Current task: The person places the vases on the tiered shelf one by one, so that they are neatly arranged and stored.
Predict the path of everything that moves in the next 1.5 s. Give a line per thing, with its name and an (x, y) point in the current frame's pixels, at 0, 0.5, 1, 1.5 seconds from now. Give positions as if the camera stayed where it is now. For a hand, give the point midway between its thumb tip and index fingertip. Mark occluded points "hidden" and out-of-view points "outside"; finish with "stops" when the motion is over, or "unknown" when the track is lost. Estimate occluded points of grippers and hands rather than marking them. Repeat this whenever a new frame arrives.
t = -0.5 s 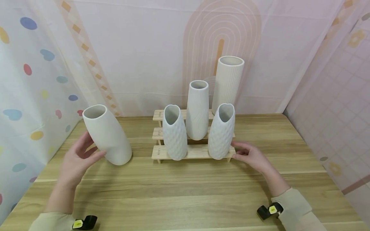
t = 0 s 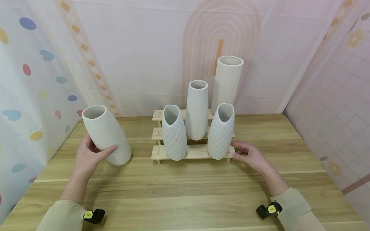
smooth white ceramic vase: (108, 135) (108, 136) (112, 123) (124, 99)
left hand: (103, 138) (103, 137) (108, 125) (120, 101)

